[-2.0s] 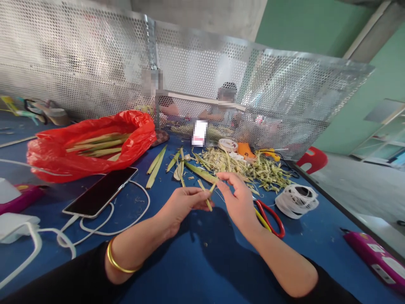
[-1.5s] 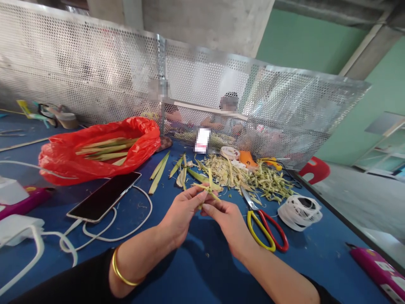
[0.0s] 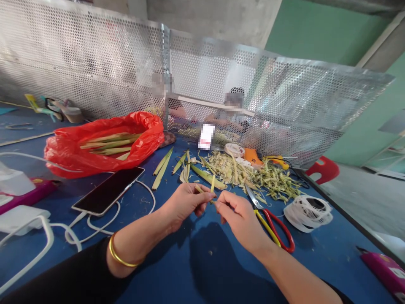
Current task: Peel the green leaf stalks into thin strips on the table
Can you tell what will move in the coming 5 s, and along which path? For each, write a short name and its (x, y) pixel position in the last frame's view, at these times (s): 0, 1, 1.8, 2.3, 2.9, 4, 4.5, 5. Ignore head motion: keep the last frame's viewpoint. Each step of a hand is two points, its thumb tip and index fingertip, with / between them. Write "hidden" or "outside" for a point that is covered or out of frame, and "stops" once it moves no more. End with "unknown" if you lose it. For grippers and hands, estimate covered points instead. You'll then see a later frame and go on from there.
cross-shaped tied leaf strips: (210, 196) (218, 207) (219, 218) (213, 195) (214, 196) (208, 186) (216, 192) (218, 197)
left hand: (217, 193)/(214, 199) (225, 205)/(223, 211) (226, 223)/(224, 232) (214, 186)/(218, 201) (219, 197)/(214, 202) (216, 186)/(215, 186) (220, 197)/(222, 189) (219, 198)/(223, 196)
right hand: (217, 202)/(223, 217) (224, 191)/(228, 199) (220, 199)/(222, 209) (223, 191)/(223, 204) (220, 203)/(228, 217) (220, 194)/(216, 199) (208, 208)/(202, 217) (235, 189)/(236, 198)

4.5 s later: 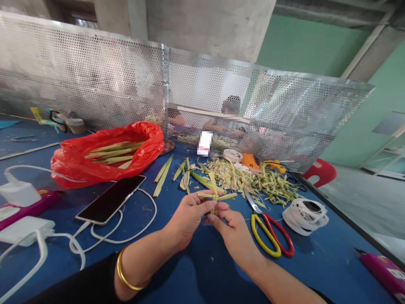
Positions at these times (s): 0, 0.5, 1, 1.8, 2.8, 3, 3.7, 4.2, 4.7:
cross-shaped tied leaf strips: (215, 198) (218, 203) (222, 217) (222, 198) (222, 197) (223, 197) (227, 193) (226, 194) (224, 198)
left hand: (220, 202)/(221, 194) (218, 203)/(222, 201) (228, 215)/(222, 225) (223, 195)/(226, 194) (222, 196)/(217, 195) (220, 198)/(215, 198) (220, 192)/(213, 194) (218, 194)/(216, 196) (223, 199)/(220, 204)
right hand: (208, 213)/(203, 223) (233, 194)/(234, 203) (222, 202)/(225, 210) (218, 203)/(213, 208) (223, 200)/(219, 206) (223, 201)/(220, 205) (226, 197)/(226, 206) (225, 198)/(224, 207) (224, 199)/(221, 206)

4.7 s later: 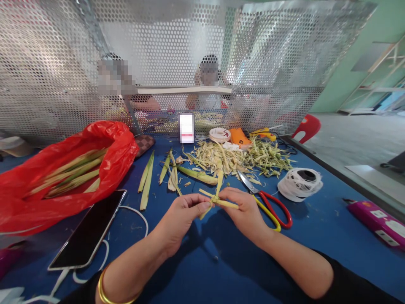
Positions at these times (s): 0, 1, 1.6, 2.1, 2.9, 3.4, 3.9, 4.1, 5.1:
cross-shaped tied leaf strips: (216, 199) (219, 206) (220, 207) (213, 199) (213, 215) (212, 221) (213, 218) stops
left hand: (214, 204)/(213, 207) (213, 205)/(211, 214) (214, 209)/(208, 216) (210, 201)/(207, 209) (214, 209)/(208, 211) (216, 211)/(211, 215) (219, 216)/(217, 214) (220, 221)/(218, 220) (216, 222)/(212, 229)
right hand: (216, 200)/(215, 208) (211, 206)/(213, 207) (214, 208)/(218, 214) (221, 194)/(217, 203) (213, 211)/(217, 216) (217, 209)/(216, 209) (214, 205)/(216, 208) (217, 208)/(218, 211) (211, 212)/(212, 213)

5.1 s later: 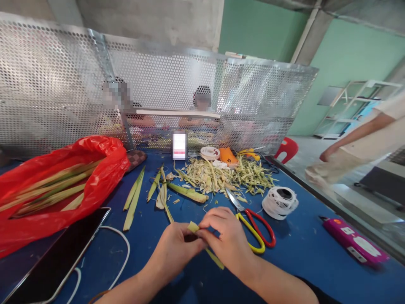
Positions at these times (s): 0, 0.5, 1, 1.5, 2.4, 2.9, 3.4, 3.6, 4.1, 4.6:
cross-shaped tied leaf strips: (202, 240) (202, 242) (204, 249) (203, 235) (192, 217) (200, 226) (199, 234) (198, 234) (201, 230) (204, 233)
left hand: (203, 242)/(199, 251) (201, 245)/(194, 253) (211, 249)/(203, 262) (208, 228)/(204, 243) (195, 222)/(194, 212) (188, 208)/(203, 223) (205, 231)/(206, 230) (205, 233)/(206, 233) (203, 226)/(206, 226) (184, 238)/(190, 227)
right hand: (199, 232)/(200, 233) (199, 234)/(201, 234) (200, 227)/(200, 233) (209, 215)/(210, 223) (194, 232)/(199, 248) (207, 217)/(211, 223) (205, 220)/(209, 228) (205, 219)/(210, 227) (206, 217)/(209, 224) (204, 231)/(211, 235)

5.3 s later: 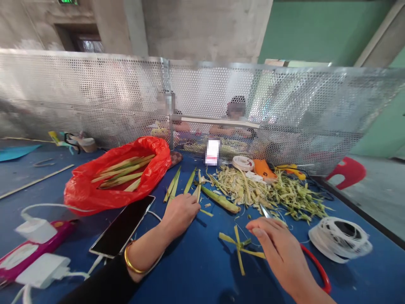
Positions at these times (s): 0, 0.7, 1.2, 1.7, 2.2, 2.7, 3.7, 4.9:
narrow green leaf strip: (201, 210) (240, 215) (238, 227) (266, 204) (210, 252) (177, 206) stops
wide pointed green husk: (175, 184) (175, 184) (175, 184) (175, 184) (175, 184) (170, 198) (193, 190) (228, 227)
left hand: (199, 207)/(199, 213) (243, 212)/(239, 225) (229, 233)/(236, 234) (223, 244)/(232, 241) (204, 227)/(212, 237) (167, 183)/(175, 175) (199, 196)/(191, 198) (228, 224)/(227, 228)
right hand: (254, 228)/(248, 231) (241, 206)/(245, 220) (257, 200)/(257, 210) (294, 186)/(292, 189) (219, 267)/(209, 267) outside/(202, 289) (202, 291)/(203, 280) (235, 229)/(233, 241)

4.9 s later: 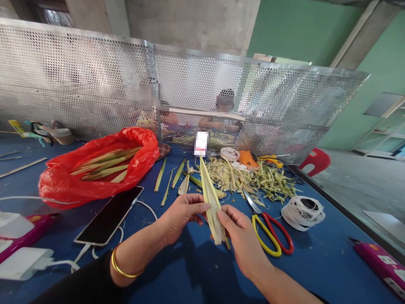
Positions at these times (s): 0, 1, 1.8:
wide pointed green husk: (211, 205) (218, 199) (216, 198)
right hand: (218, 209)/(216, 220) (228, 205)/(222, 211) (217, 211)/(215, 212)

